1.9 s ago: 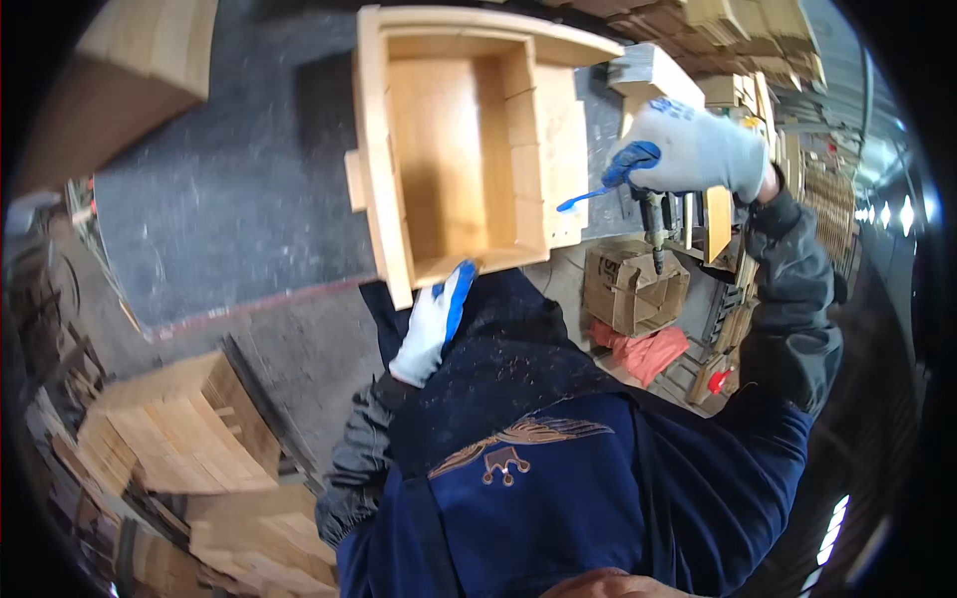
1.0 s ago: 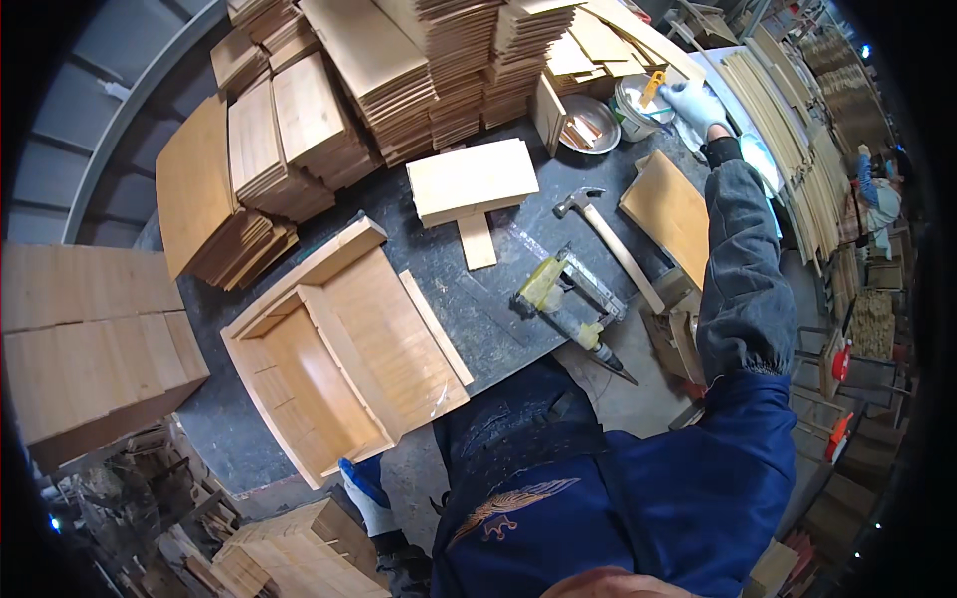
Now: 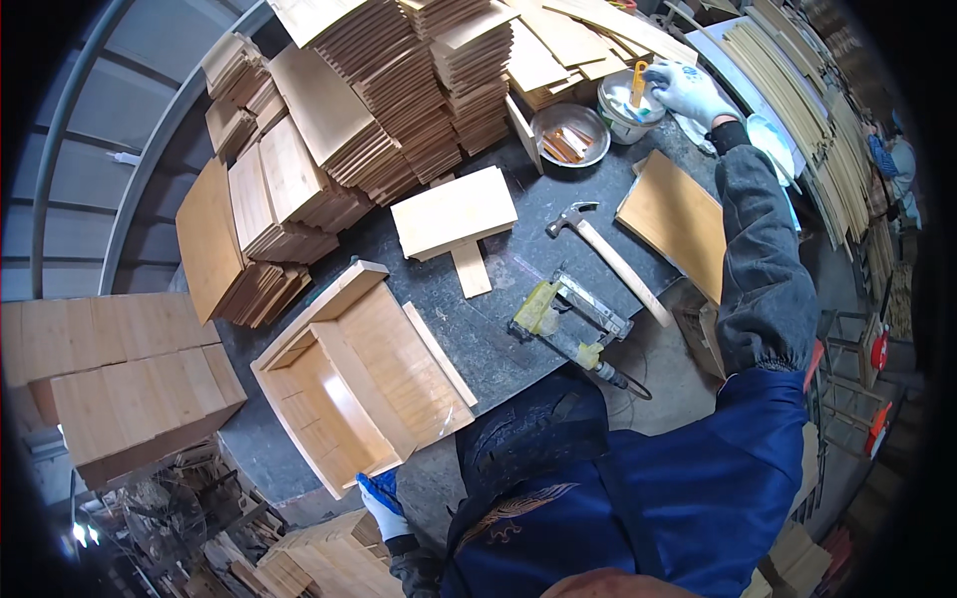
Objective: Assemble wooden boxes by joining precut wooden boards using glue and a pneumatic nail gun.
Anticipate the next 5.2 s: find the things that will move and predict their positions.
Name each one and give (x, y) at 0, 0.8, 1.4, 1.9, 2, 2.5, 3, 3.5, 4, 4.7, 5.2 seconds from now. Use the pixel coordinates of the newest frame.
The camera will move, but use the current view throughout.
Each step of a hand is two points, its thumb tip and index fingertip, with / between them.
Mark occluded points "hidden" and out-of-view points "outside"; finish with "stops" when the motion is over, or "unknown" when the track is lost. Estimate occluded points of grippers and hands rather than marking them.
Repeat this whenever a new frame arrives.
open wooden box: (338, 407) (335, 404) (341, 397) (346, 399) (341, 399) (353, 398) (360, 388) (365, 398) (376, 398) (401, 373) (385, 385)
pale yellow toothbrush: hidden hidden hidden hidden hidden (660, 327) (590, 428) (383, 448) (392, 451) (385, 455) (388, 443)
left hand: (355, 475)/(372, 461) (358, 473)/(368, 459) (360, 470)/(371, 458) (372, 468)/(388, 461) (374, 466)/(390, 462) (380, 485)/(385, 474) (383, 498)/(391, 480) (388, 485)/(406, 476) (401, 479)/(397, 464) (434, 479)/(431, 460) (418, 482)/(414, 463)
right hand: (656, 87)/(646, 77) (681, 112)/(683, 109) (715, 136)/(711, 141) (714, 115)/(708, 112) (712, 111)/(704, 108) (678, 382)/(671, 364) (607, 448)/(609, 440) (409, 470)/(389, 449) (407, 487)/(399, 467) (391, 466)/(383, 459) (393, 435)/(389, 430)

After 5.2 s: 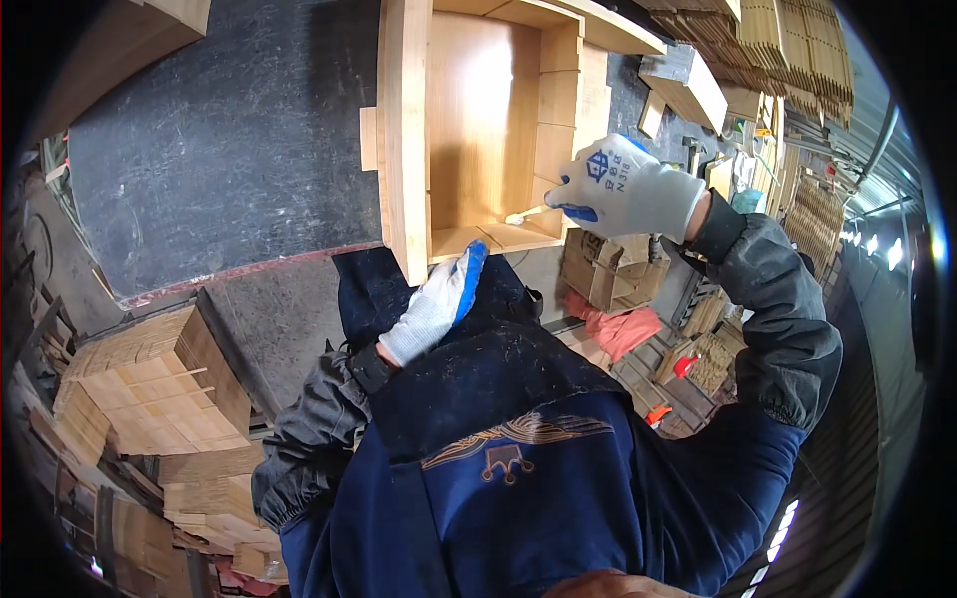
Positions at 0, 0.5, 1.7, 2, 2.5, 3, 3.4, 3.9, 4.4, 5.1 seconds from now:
open wooden box: (493, 132) (489, 122) (468, 123) (472, 132) (471, 143) (469, 130) (485, 116) (478, 120) (469, 108) (467, 140)
pale yellow toothbrush: (535, 212) (545, 206) (521, 196) (529, 191) (501, 198) (542, 211) (596, 207) (600, 230) (614, 181) (483, 74)
left hand: (461, 278)/(470, 250) (474, 259)/(462, 245) (456, 246)/(453, 242) (456, 243)/(468, 249) (457, 241)/(469, 249) (450, 240)/(447, 237) (468, 230)/(474, 238) (472, 225)/(472, 234) (439, 204)/(461, 224) (450, 251)/(464, 242)
right hand: (581, 208)/(563, 199) (588, 186)/(589, 186) (519, 154)/(506, 166) (525, 144)/(522, 159) (470, 154)/(472, 170) (576, 183)/(563, 179) (653, 202)/(635, 193) (641, 246)/(630, 232) (645, 215)/(638, 192) (520, 96)/(512, 79)

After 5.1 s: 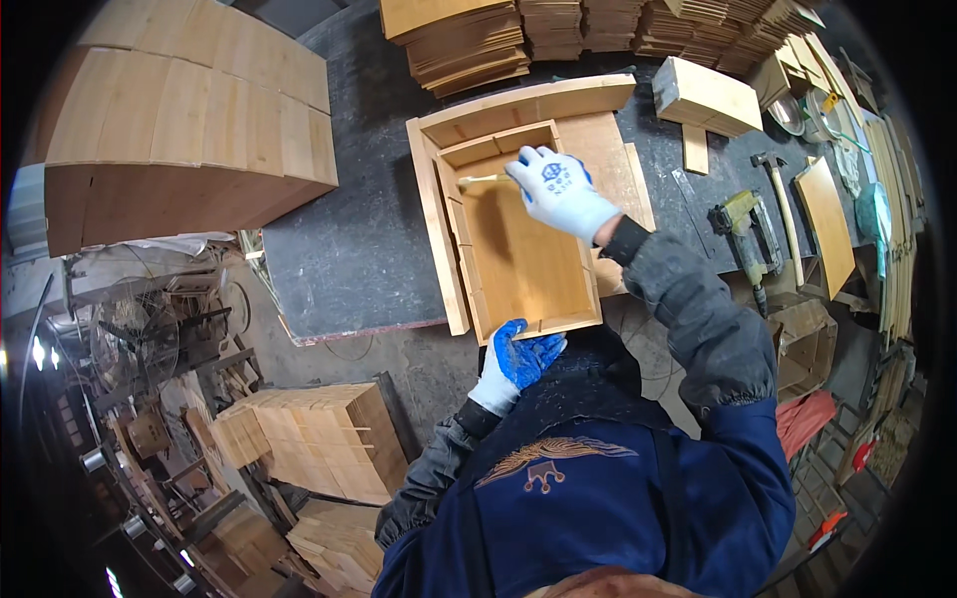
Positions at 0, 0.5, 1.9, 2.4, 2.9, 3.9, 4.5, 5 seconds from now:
open wooden box: (520, 232) (519, 233) (446, 297) (134, 311) hidden (50, 162) (43, 164) hidden
pale yellow toothbrush: (490, 179) (498, 154) (647, 109) (365, 170) hidden hidden (125, 36) (151, 59)
left hand: (518, 322)/(540, 316) (520, 322)/(543, 315) (313, 382)/(313, 351) (124, 365)/(118, 356) unknown
right hand: (526, 184)/(516, 175) (530, 170)/(530, 163) (607, 176)/(586, 154) (330, 252)/(319, 199) unknown

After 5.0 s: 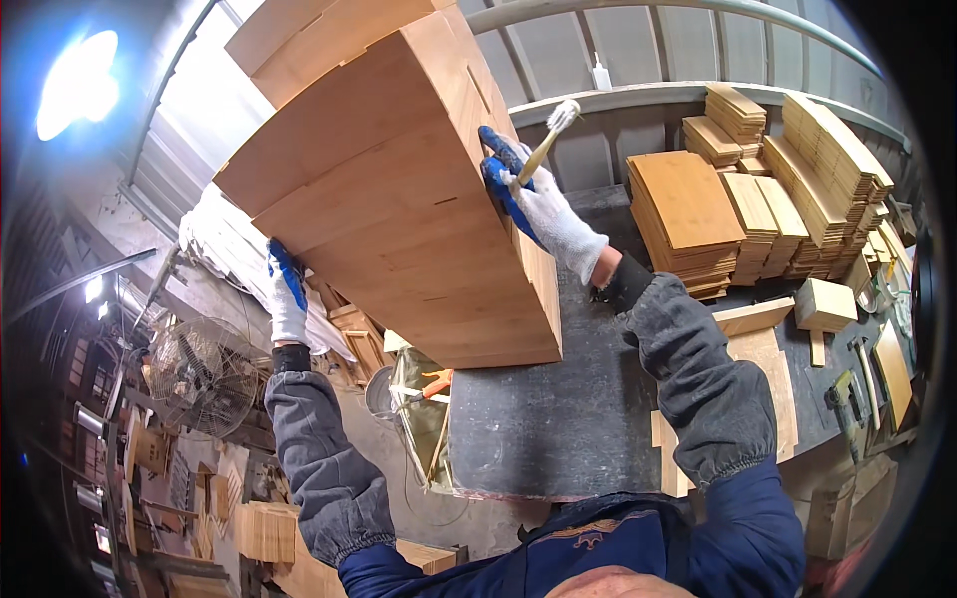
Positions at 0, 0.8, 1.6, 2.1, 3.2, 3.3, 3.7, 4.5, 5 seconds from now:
pale yellow toothbrush: (541, 149) hidden (730, 426) (713, 433) (897, 329) (906, 305) (899, 275) stops
left hand: (270, 248)/(274, 233) (414, 355)/(380, 330) (646, 439)/(634, 434) (647, 444)/(634, 443) (629, 430)/(614, 427) (626, 430)/(609, 427) (687, 415)/(670, 395) (740, 389)/(727, 371) (754, 382)/(743, 365)
right hand: (487, 167)/(481, 140) (732, 268)/(720, 258) (745, 440)/(733, 434) (738, 443)/(721, 435) (881, 353)/(885, 343) (892, 325)/(898, 314) (886, 285)/(892, 281) (897, 291)/(899, 283) (907, 262)/(911, 261)

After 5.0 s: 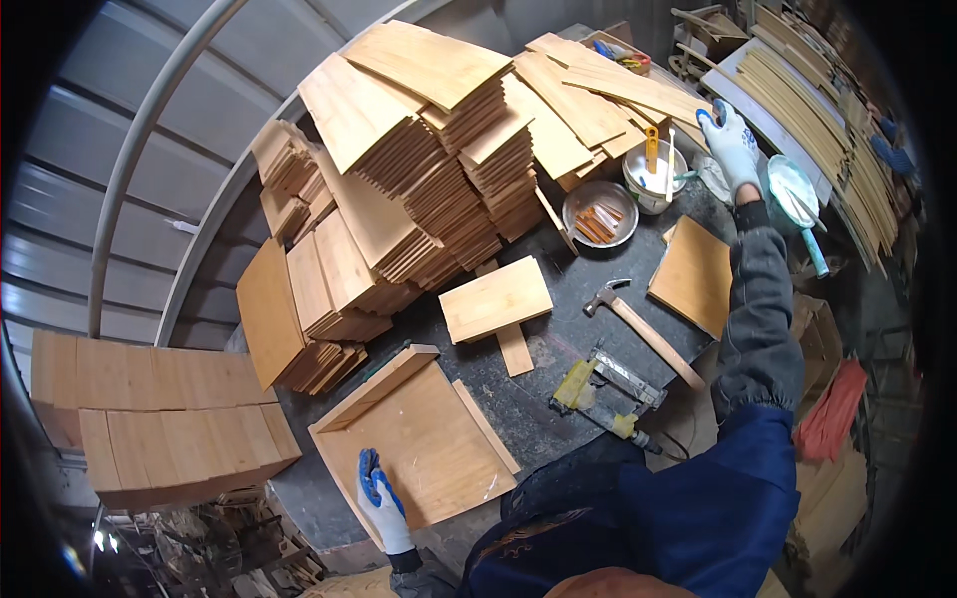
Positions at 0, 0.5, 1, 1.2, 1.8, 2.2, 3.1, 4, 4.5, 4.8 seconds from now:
grooved wooden board: (428, 61) (428, 61) (428, 61) (428, 61) (419, 53) (400, 59) (367, 83) (385, 551) (403, 551) (393, 568)
whitish rag: (712, 178) (712, 178) (712, 178) (712, 178) (712, 178) (712, 178) (712, 178) (712, 178) (720, 169) (734, 169)
left hand: (376, 474)/(366, 456) (395, 467)/(381, 446) (450, 454)/(430, 429) (460, 492)/(444, 466) (447, 493)/(443, 467) (445, 492)/(441, 465) (398, 505)/(377, 479) (379, 555)/(373, 545) (411, 553)/(374, 560) (391, 576)/(376, 572)
right hand: (699, 114)/(714, 103) (696, 84)/(705, 92) (364, 170)/(350, 102) (370, 162)/(358, 123) (383, 147)/(361, 125) (375, 153)/(359, 129) (362, 106)/(309, 96) (523, 359)/(510, 311) (714, 178)/(741, 159) (727, 179)/(723, 159)

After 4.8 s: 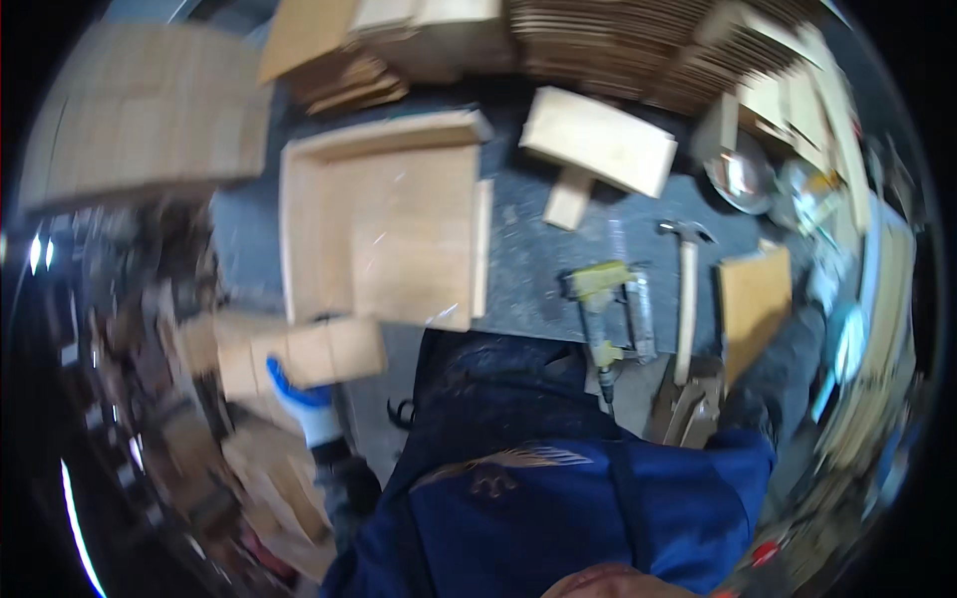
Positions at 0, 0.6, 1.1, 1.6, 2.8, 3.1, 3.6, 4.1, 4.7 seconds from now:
grooved wooden board: (299, 356) (297, 306) (298, 293) (298, 298) (298, 299) (300, 300) (302, 299) (304, 297) (293, 302)
whitish rag: (831, 262) (458, 254) (407, 174) (382, 177) (415, 305) (448, 317) (411, 298) (390, 291) (429, 324)
left hand: (292, 359)/(279, 347) (286, 308)/(279, 296) (313, 304)/(295, 288) (309, 305)/(294, 290) (295, 300)/(282, 287) (281, 298)/(282, 285) (280, 295)/(285, 282) (303, 301)/(290, 286) (271, 299)/(275, 290)
right hand: (821, 259)/(832, 245) (500, 260)/(490, 217) (413, 194)/(412, 170) (403, 194)/(387, 177) (454, 338)/(423, 335) (491, 344)/(458, 345) (474, 319)/(441, 314) (442, 298)/(413, 295) (439, 321)/(420, 285)

